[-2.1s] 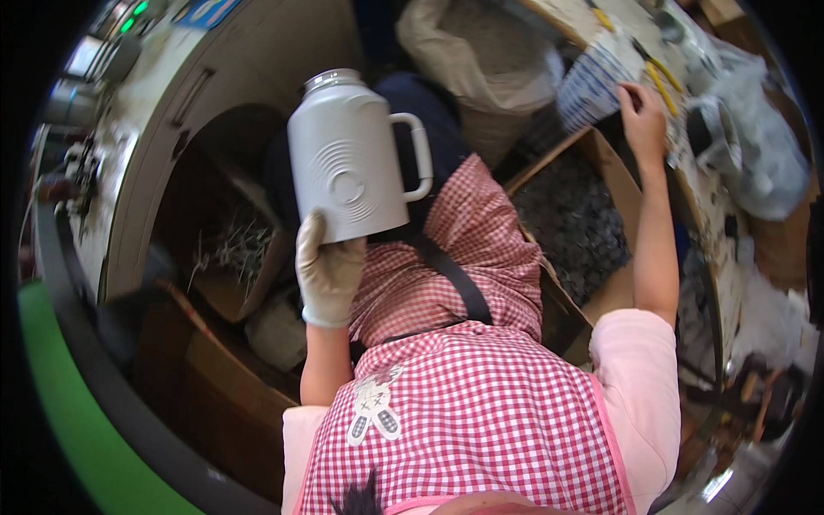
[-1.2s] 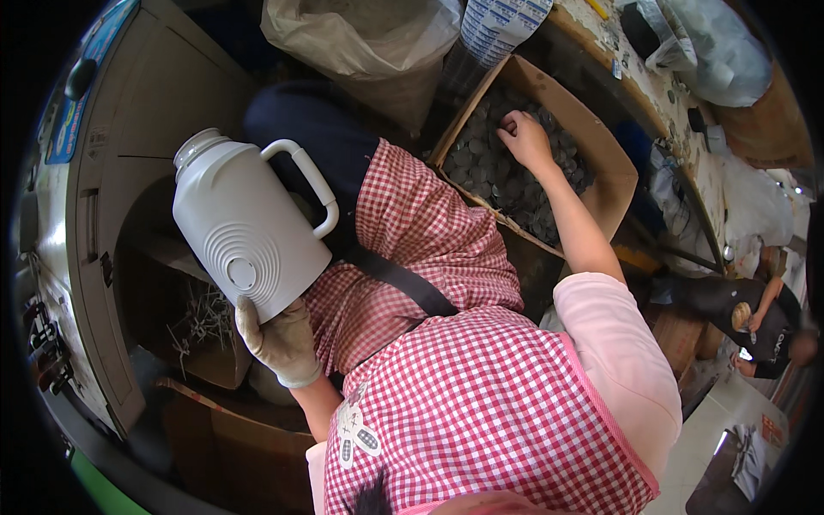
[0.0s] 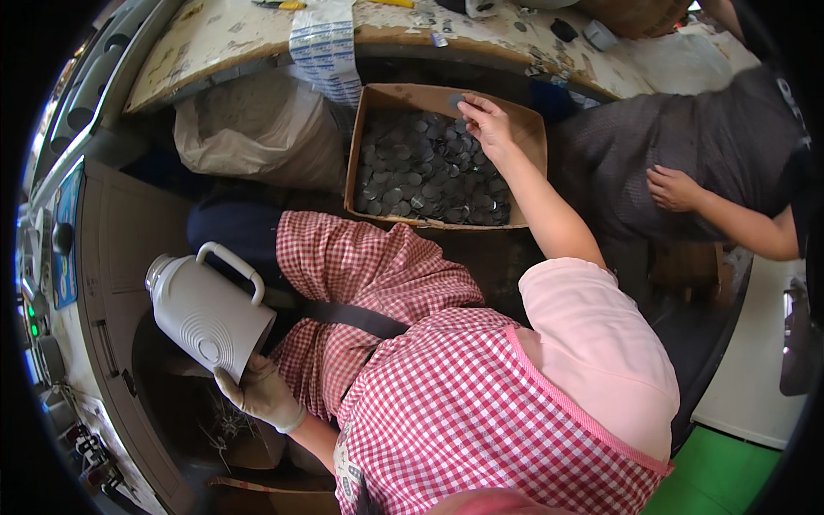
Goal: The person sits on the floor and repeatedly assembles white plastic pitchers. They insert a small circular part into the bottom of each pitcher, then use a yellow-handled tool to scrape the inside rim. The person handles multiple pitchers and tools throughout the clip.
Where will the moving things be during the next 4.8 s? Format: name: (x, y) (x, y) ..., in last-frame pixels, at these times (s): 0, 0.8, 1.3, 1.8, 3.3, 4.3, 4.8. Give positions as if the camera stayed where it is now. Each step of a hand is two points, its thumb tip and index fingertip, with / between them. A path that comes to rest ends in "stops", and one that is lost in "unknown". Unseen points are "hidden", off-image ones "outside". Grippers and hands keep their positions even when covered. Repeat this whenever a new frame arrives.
white plastic pitcher: (210, 313) (213, 305) (219, 299) (208, 315) (209, 314) (203, 313) (193, 333)
small gray disc: (458, 102) (239, 322) (254, 317) (220, 351) (230, 338) (215, 335) (198, 341)
yellow-handled knife: (286, 5) (286, 5) (286, 5) hidden (234, 1) (210, 344) (164, 364)
left hand: (224, 380)/(216, 350) (248, 340)/(238, 317) (279, 343)/(243, 319) (245, 364)/(223, 351) (232, 356)/(229, 337) (222, 355)/(216, 334) (199, 344)/(193, 330)
right hand: (461, 104)/(463, 99) (236, 316)/(235, 306) (246, 313)/(256, 299) (219, 356)/(219, 306) outside (246, 327)/(215, 318) (233, 283)/(209, 277)

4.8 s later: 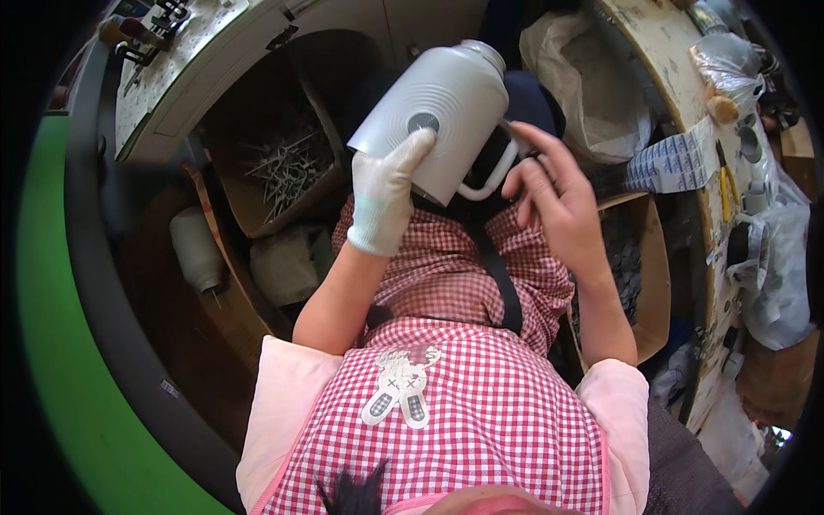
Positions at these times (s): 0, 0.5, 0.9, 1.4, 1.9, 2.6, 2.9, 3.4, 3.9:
white plastic pitcher: (433, 118) (435, 139) (434, 133) (464, 140) (398, 124) hidden (120, 25) hidden hidden
small gray disc: (424, 126) (448, 138) (456, 137) (431, 175) (399, 165) hidden hidden hidden hidden
yellow-handled knife: (520, 142) (472, 170) (506, 184) (575, 217) (460, 141) (497, 64) (492, 63) (467, 147) (432, 265)
left hand: (429, 132)/(427, 114) (423, 161)/(434, 147) (443, 161)/(447, 155) (423, 184)/(422, 155) (326, 148)/(325, 115) (99, 48)/(93, 60) (100, 50)/(109, 50) (128, 234)/(135, 230) (203, 281)/(209, 274)
right hand: (528, 168)/(514, 132) (483, 186)/(461, 144) (495, 196)/(459, 144) (591, 103)/(570, 84) (528, 27)/(500, 29) (510, 102)/(518, 101) (509, 101)/(518, 101) (578, 108)/(587, 100) (497, 194)/(486, 181)

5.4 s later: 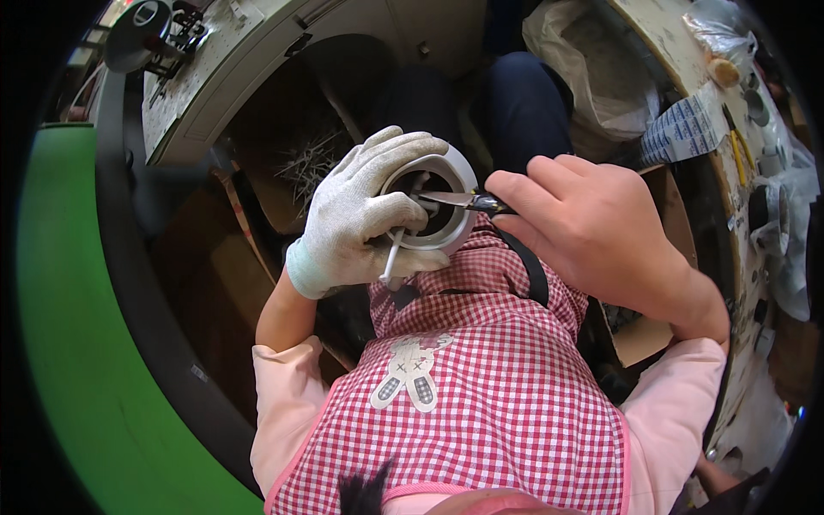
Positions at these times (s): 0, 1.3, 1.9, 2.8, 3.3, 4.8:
white plastic pitcher: (422, 196) (429, 148) (259, 171) (398, 119) (403, 124) (480, 77)
yellow-handled knife: (479, 202) (536, 271) (642, 96) (698, 73) stops
left hand: (440, 270)/(412, 219) (484, 228)/(451, 213) (242, 160)/(197, 161) (344, 122)/(292, 93) (355, 136)/(293, 95) (490, 111)/(440, 25)
right hand: (519, 219)/(509, 179) (514, 228)/(525, 280) (641, 61)/(618, 85) (582, 98)/(585, 100) (586, 80)/(590, 82) (525, 87)/(530, 89)

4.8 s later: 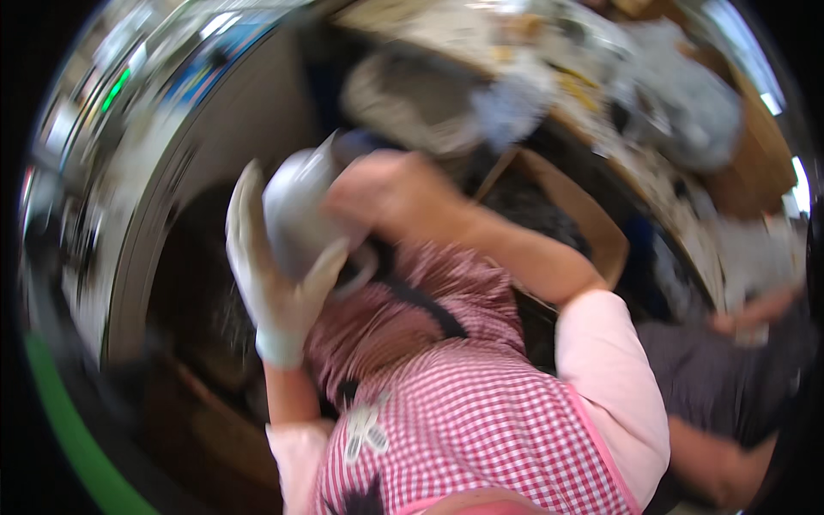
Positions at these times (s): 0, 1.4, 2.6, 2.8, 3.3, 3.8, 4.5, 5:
white plastic pitcher: (309, 212) (357, 255) (365, 243) (328, 242) (314, 222) (318, 222) (312, 219) (315, 230)
left hand: (324, 244)/(256, 196) (321, 314)/(336, 272) (321, 288)/(339, 262) (291, 285)/(303, 274) (277, 274)/(287, 253) (278, 270)/(286, 248) (289, 284)/(292, 256) (308, 270)/(315, 249)
right hand: (339, 210)/(348, 202) outside (355, 15)/(367, 19) (540, 177)/(540, 185) (556, 271)/(558, 284) (581, 240)/(568, 232) (562, 223)/(553, 224) (429, 195)/(405, 181)

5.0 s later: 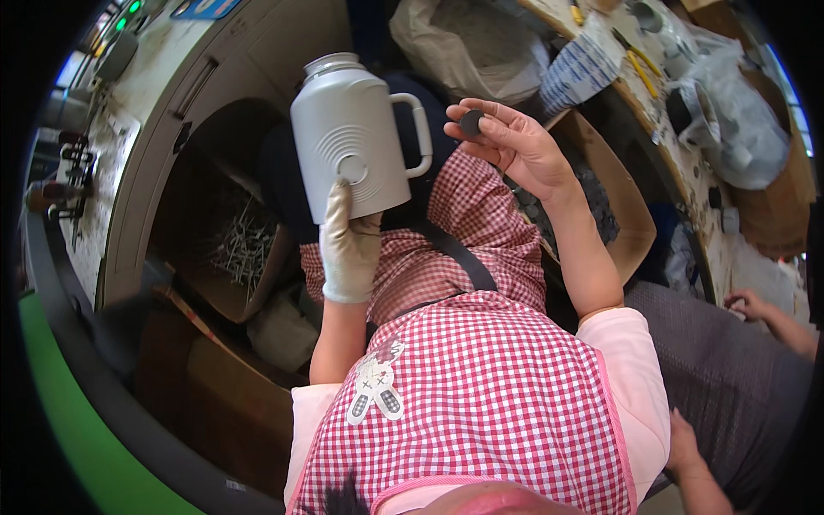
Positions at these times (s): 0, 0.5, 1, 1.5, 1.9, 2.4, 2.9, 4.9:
white plastic pitcher: (348, 142) (352, 144) (358, 146) (353, 153) (344, 151) (353, 142) (329, 134) (272, 174)
small gray disc: (472, 124) (385, 178) (386, 183) (377, 190) (360, 177) (347, 170) (320, 174) (301, 217)
yellow-handled knife: (575, 13) (575, 13) (575, 13) (575, 13) (575, 13) (575, 13) (579, 19) (311, 105)
left hand: (333, 186)/(344, 163) (364, 194)/(368, 174) (380, 194)/(372, 175) (365, 197)/(361, 174) (347, 188)/(348, 168) (355, 177)/(340, 156) (334, 210)/(332, 178) (229, 224)/(226, 205)
right hand: (489, 120)/(462, 102) (391, 175)/(389, 158) (388, 186)/(396, 180) (371, 183)/(414, 146) (359, 176)/(397, 131) (364, 167)/(389, 137) outside (317, 27)/(311, 50)

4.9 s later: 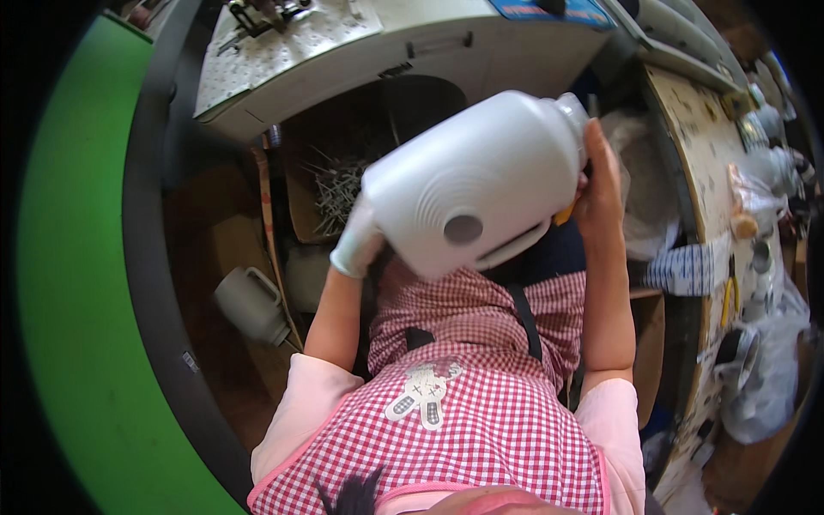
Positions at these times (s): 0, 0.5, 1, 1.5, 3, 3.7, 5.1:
white plastic pitcher: (474, 183) outside outside hidden outside stops
white plastic pitcher: (251, 306) (251, 306) (251, 306) (251, 306) (491, 259) (433, 224) (406, 196)
yellow-handled knife: (574, 193) (564, 192) (569, 197) (598, 268) (735, 209) (673, 179) (509, 294)
left hand: (398, 179)/(399, 158) (179, 3)/(163, 4) outside/(204, 2) (178, 167)/(179, 157) (525, 252)/(519, 179) (458, 293)/(447, 244) (451, 271)/(431, 270)
right hand: (595, 123)/(563, 119) (571, 168)/(561, 166) (578, 177)/(567, 171) (628, 223)/(610, 212) (544, 243)/(542, 174) (685, 187)/(667, 173) (474, 264)/(490, 297)

